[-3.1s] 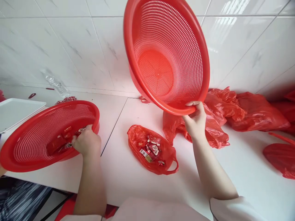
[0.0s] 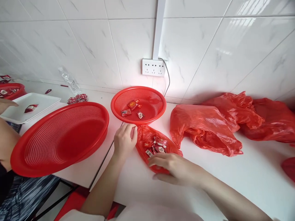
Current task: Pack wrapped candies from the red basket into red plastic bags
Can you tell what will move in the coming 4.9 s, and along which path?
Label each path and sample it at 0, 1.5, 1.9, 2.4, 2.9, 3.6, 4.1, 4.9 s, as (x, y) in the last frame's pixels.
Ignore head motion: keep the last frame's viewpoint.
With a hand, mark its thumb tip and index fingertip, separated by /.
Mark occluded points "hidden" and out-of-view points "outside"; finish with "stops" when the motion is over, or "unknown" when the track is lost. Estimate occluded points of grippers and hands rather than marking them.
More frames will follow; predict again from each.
red plastic bag with candies: (157, 147) (193, 148) (177, 141) (171, 129) (183, 130) (191, 145) (198, 166) outside
left hand: (136, 130)/(136, 127) (188, 135)/(188, 131) (174, 118)/(173, 132) (167, 127)/(171, 123) (163, 121)/(168, 123) (139, 122)/(123, 126) (153, 129)/(149, 125) (151, 122)/(152, 113)
right hand: (156, 182)/(148, 169) (188, 122)/(182, 119) (180, 123)/(179, 119) (177, 136)/(173, 136) (175, 117)/(172, 108) (231, 110)/(208, 114) (185, 148)/(188, 135) outside/(278, 161)

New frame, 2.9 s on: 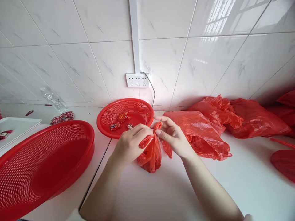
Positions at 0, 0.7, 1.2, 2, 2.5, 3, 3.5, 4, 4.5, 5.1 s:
red plastic bag with candies: (151, 152) (153, 154) (172, 166) (277, 163) (283, 168) stops
red plastic bag: hidden hidden hidden hidden hidden (182, 127) (171, 122) (170, 132) (175, 126) (167, 124)
bunch of crumpled red plastic bags: (205, 146) (205, 146) (205, 146) (205, 146) (195, 137) (198, 130) (191, 121) (216, 113) (275, 113) (238, 112)
large red plastic bag: (196, 129) (196, 129) (196, 129) (196, 129) (192, 123) (182, 114) (179, 124) stops
left hand: (147, 136)/(152, 137) (122, 140)/(103, 148) (141, 144)/(138, 140) (140, 136)/(140, 127) (178, 140)/(186, 129) (175, 127)/(179, 123) (165, 116)/(163, 113) (162, 126)/(163, 127) (159, 121)/(160, 116) (184, 116)/(181, 100)
right hand: (158, 131)/(155, 121) (208, 119)/(190, 123) (175, 161)/(177, 145) (285, 165)/(268, 161) (198, 143)/(196, 143) (203, 142)/(195, 141) (192, 131)/(195, 129) (213, 119)/(215, 125) outside (283, 113)/(275, 108)

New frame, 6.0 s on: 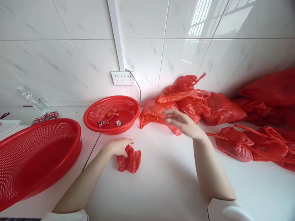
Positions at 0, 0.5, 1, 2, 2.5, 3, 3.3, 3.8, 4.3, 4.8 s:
round red perforated basket: (112, 114) (112, 114) (112, 114) (112, 114) (112, 114) (112, 114) (113, 117) (125, 110) (133, 110) (121, 107)
red plastic bag: (130, 160) (138, 147) (139, 144) (147, 158) (139, 151) (140, 159) (135, 164) (141, 160) stops
large red and gold candy packet: (110, 114) (110, 114) (110, 114) (110, 114) (110, 114) (110, 114) (110, 114) (110, 114) (137, 125) (144, 133)
red and white wrapped candy: (118, 123) (118, 123) (118, 123) (118, 123) (118, 123) (118, 123) (118, 123) (118, 123) (118, 123) (126, 125)
left hand: (131, 157)/(134, 146) (132, 141)/(136, 148) (133, 142)/(136, 149) (126, 141)/(123, 146) (134, 158)/(142, 151) (124, 143)/(127, 150) (112, 133)/(114, 136) (124, 140)/(122, 140) (127, 142)/(128, 140) (121, 138)/(121, 138)
right hand: (169, 120)/(165, 112) (160, 137)/(160, 141) (154, 143)/(151, 126) (154, 152)/(150, 157) (155, 156)/(149, 142) (155, 153)/(149, 150) (150, 157)/(147, 157) (137, 125)/(139, 122) (138, 127)/(141, 127) (144, 132)/(145, 130)

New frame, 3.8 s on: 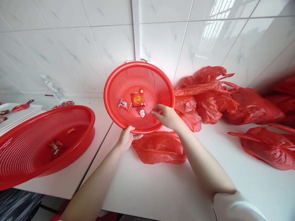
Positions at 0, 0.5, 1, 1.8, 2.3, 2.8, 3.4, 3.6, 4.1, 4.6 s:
round red perforated basket: (139, 97) (147, 98) (135, 94) (137, 93) (137, 92) (136, 92) (154, 95) (149, 92) (143, 91) (144, 92)
large red and gold candy packet: (138, 99) (148, 116) (159, 120) (160, 143) stops
red and white wrapped candy: (142, 113) (142, 113) (146, 116) (152, 121) hidden hidden (160, 147) (160, 147) (160, 147) hidden
red candy packet with dark lettering: (124, 104) (124, 104) (124, 104) (124, 104) (124, 104) (124, 104) (147, 122) (149, 120) (152, 119) (159, 148)
small red and gold candy: (142, 91) (142, 91) (142, 91) (142, 91) (142, 91) (142, 91) hidden hidden hidden (153, 116)
left hand: (136, 128)/(135, 128) (139, 130)/(141, 128) (134, 126)/(134, 126) (135, 127)/(135, 126) (135, 126)/(134, 125) (134, 126)/(134, 124) (141, 131)/(144, 126) (139, 129)/(141, 125) (136, 127)/(138, 126) (137, 128)/(137, 128)
right hand: (153, 113)/(153, 111) (151, 117)/(154, 117) (162, 119)/(161, 117) (152, 125)/(150, 121) unknown

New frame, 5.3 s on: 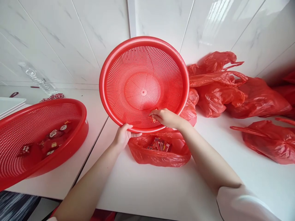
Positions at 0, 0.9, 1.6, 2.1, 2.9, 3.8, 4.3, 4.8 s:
round red perforated basket: (41, 140) (41, 140) (41, 140) (41, 140) (41, 140) (38, 132) (129, 125) (130, 103)
round red perforated basket: (144, 85) (134, 81) (144, 86) (129, 77) (111, 67) (185, 16) (100, 48) outside
small red and gold candy: (154, 118) (152, 111) (149, 116) (147, 118) (141, 144) stops
left hand: (134, 125)/(134, 127) (130, 122)/(130, 123) (132, 124)/(133, 124) (125, 121)/(125, 121) (120, 121)/(121, 119) (92, 125)/(93, 119) (119, 126)/(123, 118) (151, 148)/(157, 144)
right hand: (152, 117)/(149, 119) (152, 120)/(152, 116) (149, 124)/(147, 116) (149, 122)/(143, 118) (152, 116)/(149, 102) (201, 84)/(209, 76) (166, 104)/(173, 94) (84, 164)/(85, 149)

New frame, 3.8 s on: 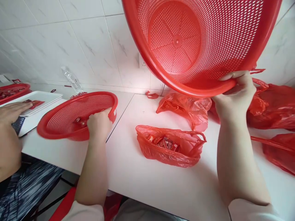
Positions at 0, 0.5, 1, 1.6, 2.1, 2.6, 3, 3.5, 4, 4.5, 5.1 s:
round red perforated basket: (77, 115) (142, 118) (144, 99) stops
round red perforated basket: (196, 34) (133, 57) (53, 143) (67, 119) stops
red plastic bag: (169, 146) (169, 146) (169, 146) (169, 146) (166, 146) (176, 140) (183, 128) (179, 137) (182, 129) (181, 126) (170, 123)
left hand: (111, 117)/(113, 112) (133, 120)/(138, 113) (160, 142)/(165, 139) (150, 133)/(152, 131) (140, 138)/(130, 139) (134, 119)/(134, 125) (138, 105)/(136, 112) (150, 129)/(151, 132) (149, 122)/(149, 109) (151, 114)/(145, 119) (161, 100)/(170, 99)
right hand: (211, 87)/(219, 79) (176, 102)/(184, 94) (106, 144)/(107, 133) (103, 136)/(98, 116) (196, 135)/(193, 133) unknown

